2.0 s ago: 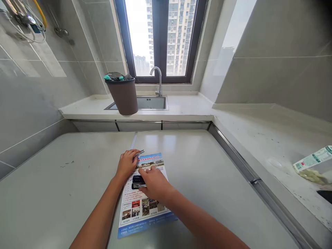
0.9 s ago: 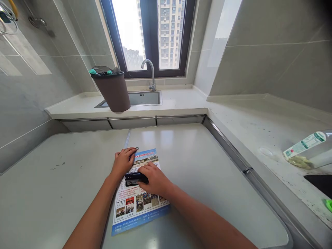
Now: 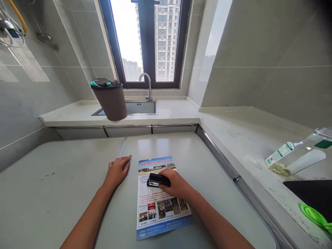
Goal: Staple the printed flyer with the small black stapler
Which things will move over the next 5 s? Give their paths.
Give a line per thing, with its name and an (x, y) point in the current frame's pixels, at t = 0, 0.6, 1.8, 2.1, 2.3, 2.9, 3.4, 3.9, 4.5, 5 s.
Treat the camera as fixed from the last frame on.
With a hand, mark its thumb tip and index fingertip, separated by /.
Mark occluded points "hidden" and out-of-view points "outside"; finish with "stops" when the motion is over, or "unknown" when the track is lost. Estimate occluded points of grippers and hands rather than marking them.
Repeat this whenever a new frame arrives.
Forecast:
small black stapler: (158, 181) (159, 173) (160, 173) (160, 174) (159, 174) (158, 174) (157, 170) (157, 170) (155, 173) (166, 165)
left hand: (128, 163)/(131, 159) (146, 175)/(152, 171) (150, 180)/(151, 176) (150, 180)/(150, 176) (150, 181)/(150, 177) (150, 180)/(151, 176) (147, 172)/(150, 164) (144, 169)/(148, 165) (144, 168)/(148, 168) (140, 168)/(144, 166)
right hand: (162, 187)/(157, 178) (161, 177)/(158, 169) (173, 165)/(178, 176) (173, 164)/(177, 175) (173, 165)/(179, 175) (161, 179)/(160, 170) (168, 171)/(158, 170) (164, 175)/(155, 175) (162, 179)/(155, 181) (171, 169)/(168, 163)

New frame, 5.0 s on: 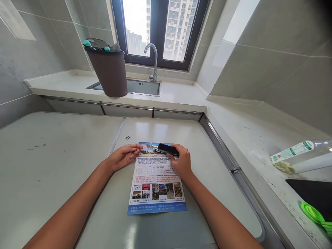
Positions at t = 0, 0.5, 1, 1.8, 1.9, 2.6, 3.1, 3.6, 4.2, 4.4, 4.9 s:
small black stapler: (167, 150) (163, 156) stops
strip of staples: (128, 138) (128, 138) (128, 138) (128, 138) (128, 138) hidden hidden (134, 140) (143, 146) (146, 151) hidden
strip of staples: hidden hidden hidden (149, 158) (155, 156) (184, 146) (184, 138) stops
left hand: (138, 150)/(142, 148) (139, 155)/(145, 155) unknown
right hand: (171, 154)/(168, 148) (166, 160)/(164, 153) (153, 174)/(151, 167) (159, 166)/(151, 165) (167, 159)/(160, 155) (188, 147)/(182, 146) (186, 148)/(183, 140) (185, 148)/(180, 143) (181, 147)/(176, 148) stops

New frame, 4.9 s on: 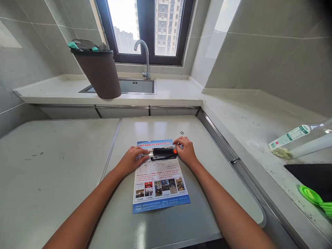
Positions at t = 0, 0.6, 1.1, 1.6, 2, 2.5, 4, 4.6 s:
small black stapler: (163, 154) (163, 153) (162, 156) (158, 157) (159, 158) (159, 158) (159, 158) (156, 159)
left hand: (149, 157)/(150, 155) (144, 159)/(147, 158) (150, 156)/(151, 155) (145, 151)/(147, 150) (146, 152)/(150, 149) (147, 152)/(149, 148) (146, 152)/(149, 147) (142, 149)/(148, 150)
right hand: (178, 144)/(173, 146) (177, 143)/(173, 144) (161, 160)/(158, 152) (157, 161)/(155, 153) (162, 175)/(159, 178) (166, 238)/(165, 243) unknown

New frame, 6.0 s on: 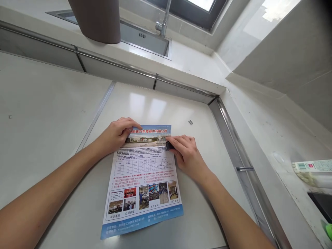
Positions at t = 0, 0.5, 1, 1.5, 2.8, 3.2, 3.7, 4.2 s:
small black stapler: (171, 145) (168, 146) (167, 146) (175, 145) (154, 151) (171, 157) (205, 151) (207, 154)
printed flyer: (145, 178) (142, 179) (141, 179) (141, 179) (152, 194) (176, 190) (214, 177) (215, 181)
left hand: (133, 128)/(142, 130) (134, 128)/(142, 130) (134, 128)/(142, 130) (133, 128)/(142, 131) (129, 121)/(136, 122) (119, 119)/(117, 121) (109, 116)/(103, 117) (94, 113)/(84, 116)
right hand: (175, 148)/(164, 139) (173, 148)/(163, 142) (172, 148)/(163, 142) (172, 149)/(162, 143) (157, 152)/(159, 147) (173, 160)/(175, 156) (199, 156)/(197, 151) (212, 128)/(216, 138)

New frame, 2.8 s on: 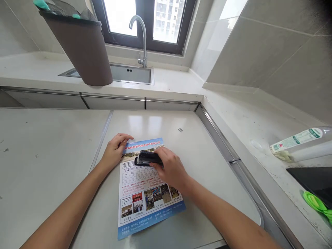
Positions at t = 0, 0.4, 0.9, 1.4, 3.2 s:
small black stapler: (149, 159) (163, 162) (190, 152) stops
printed flyer: (148, 187) (167, 185) (195, 169) (192, 171) (192, 171)
left hand: (128, 140)/(134, 140) (120, 140)/(119, 142) (113, 139)/(108, 141) (102, 140)/(94, 144) (76, 143)/(77, 144)
right hand: (155, 161)/(155, 156) (170, 165)/(170, 162) (191, 158)/(190, 154) (197, 131)/(205, 139) (178, 142)/(173, 130)

